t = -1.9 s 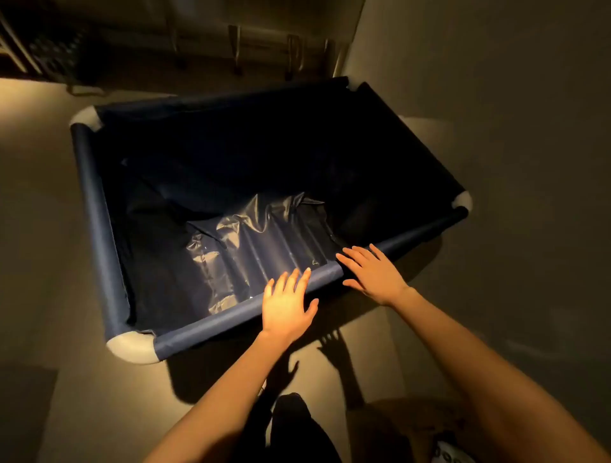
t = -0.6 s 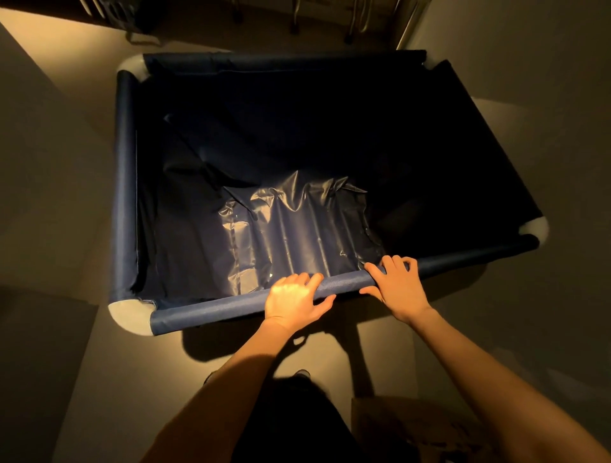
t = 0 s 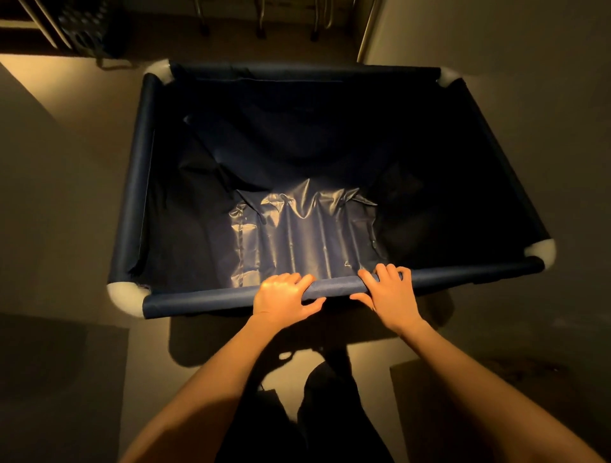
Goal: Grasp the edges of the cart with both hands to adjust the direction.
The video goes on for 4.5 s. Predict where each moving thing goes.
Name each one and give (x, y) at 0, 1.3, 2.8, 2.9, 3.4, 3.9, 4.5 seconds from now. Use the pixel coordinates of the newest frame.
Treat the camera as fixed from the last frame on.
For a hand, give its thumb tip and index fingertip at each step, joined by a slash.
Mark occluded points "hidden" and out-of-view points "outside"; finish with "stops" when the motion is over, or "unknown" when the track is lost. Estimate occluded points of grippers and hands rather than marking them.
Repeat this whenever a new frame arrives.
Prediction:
navy blue fabric laundry cart: (320, 186) (314, 184) (200, 258) (187, 268) (180, 351) outside outside
left hand: (322, 295)/(309, 282) (319, 293)/(303, 284) (113, 345)/(126, 317) (108, 359)/(126, 325) outside outside outside
right hand: (350, 287)/(365, 275) (348, 284)/(366, 273) (165, 370)/(192, 352) (157, 389)/(185, 357) outside/(235, 421) outside outside

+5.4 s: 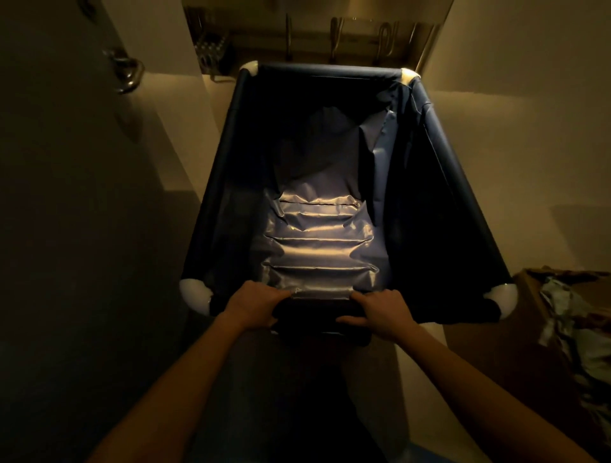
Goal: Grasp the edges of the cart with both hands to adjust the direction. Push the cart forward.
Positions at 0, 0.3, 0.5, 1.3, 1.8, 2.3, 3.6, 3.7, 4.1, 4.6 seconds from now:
navy blue fabric laundry cart: (334, 196) (335, 162) (338, 142) (326, 86) (330, 52) (351, 34) outside (364, 0) (373, 2) (393, 4)
left hand: (269, 330)/(284, 301) (272, 267)/(282, 249) (272, 246)/(281, 226) (267, 158)/(267, 153) (296, 117)/(296, 113) (328, 101)/(325, 93) (378, 51)/(371, 47) (380, 46)/(373, 45) (388, 51)/(382, 47) (412, 60)/(408, 54)
right hand: (343, 321)/(347, 294) (336, 260)/(339, 244) (328, 233)/(337, 219) (305, 153)/(315, 152) (334, 118)/(337, 109) (368, 99)/(369, 91) (397, 47)/(391, 37) (398, 47)/(392, 35) (407, 47)/(401, 33) (431, 53)/(423, 43)

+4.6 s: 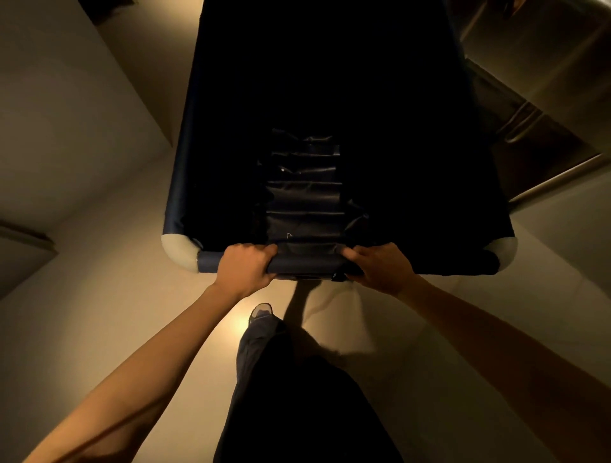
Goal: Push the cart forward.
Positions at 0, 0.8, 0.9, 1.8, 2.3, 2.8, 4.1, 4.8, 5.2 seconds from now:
navy blue fabric laundry cart: (332, 132) (364, 155) (365, 146) (378, 44) (382, 9) (365, 20) (431, 112) (414, 48) outside
left hand: (273, 270)/(267, 258) (314, 301)/(308, 292) (318, 295)/(314, 283) (366, 183)/(359, 171) (372, 133)/(368, 123) (329, 140)/(316, 134) (407, 277)/(404, 271) (416, 188)/(412, 183) (376, 126)/(365, 119)
right hand: (349, 275)/(345, 248) (388, 300)/(383, 273) (393, 289)/(387, 262) (417, 163)/(410, 143) (417, 118)/(409, 99) (365, 134)/(368, 114) (468, 240)/(455, 224) (457, 150)/(440, 140) (403, 103)/(393, 87)

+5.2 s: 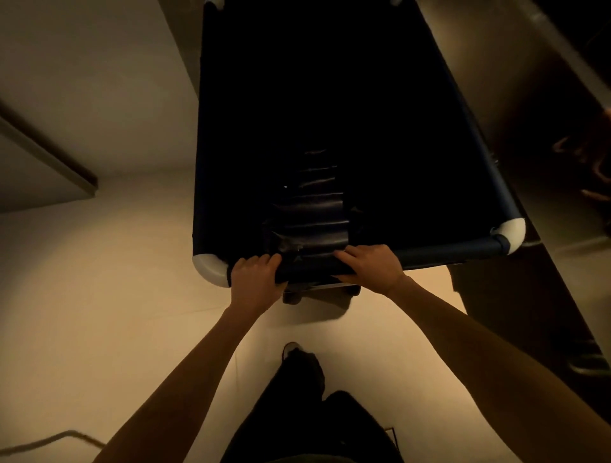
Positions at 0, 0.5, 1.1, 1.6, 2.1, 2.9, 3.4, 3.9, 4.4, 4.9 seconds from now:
navy blue fabric laundry cart: (336, 143) (342, 86) (352, 41) (334, 7) outside outside outside outside outside outside
left hand: (284, 282)/(273, 269) (316, 199)/(292, 197) (338, 141)/(311, 149) (321, 101)/(298, 106) (300, 54)/(280, 68) (265, 13)/(247, 23) outside outside outside outside
right hand: (338, 274)/(336, 251) (344, 202)/(344, 184) (359, 149)/(357, 132) (342, 108)/(340, 93) (322, 73)/(318, 55) (288, 24)/(286, 10) outside outside outside outside

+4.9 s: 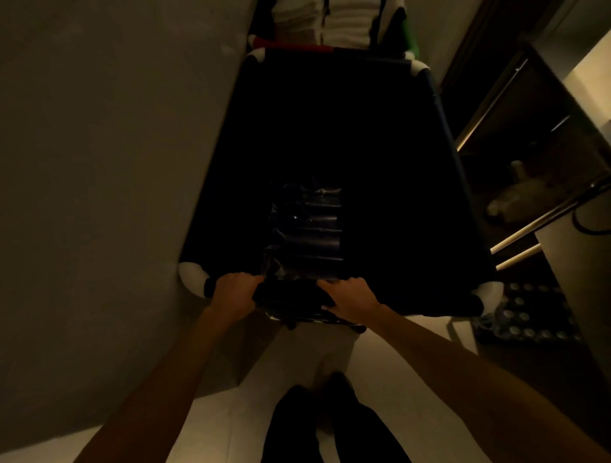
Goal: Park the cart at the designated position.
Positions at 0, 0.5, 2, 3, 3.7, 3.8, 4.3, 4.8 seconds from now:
navy blue fabric laundry cart: (336, 187) (333, 191) (334, 197) (336, 187) (337, 197) (339, 201) (368, 222) (359, 207)
left hand: (254, 294)/(263, 282) (252, 306)/(259, 301) (343, 320)/(321, 297) (330, 303)/(312, 280) (329, 303)/(312, 270) (329, 301)/(313, 272) (357, 323)/(344, 289) (369, 308)/(352, 277)
right hand: (321, 305)/(313, 273) (330, 320)/(321, 294) (421, 330)/(405, 298) (406, 316)/(390, 287) (393, 305)/(392, 272) (397, 308)/(395, 274) (453, 322)/(446, 288) (429, 307)/(425, 281)

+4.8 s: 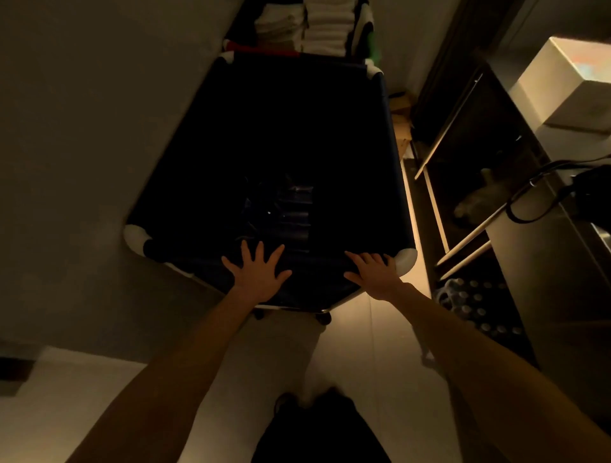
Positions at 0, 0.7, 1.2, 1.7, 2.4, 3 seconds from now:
right hand: (346, 271)/(349, 250) (334, 273)/(332, 254) (333, 270)/(327, 248) (330, 273)/(326, 254) (336, 273)/(333, 255) (328, 269)/(322, 240)

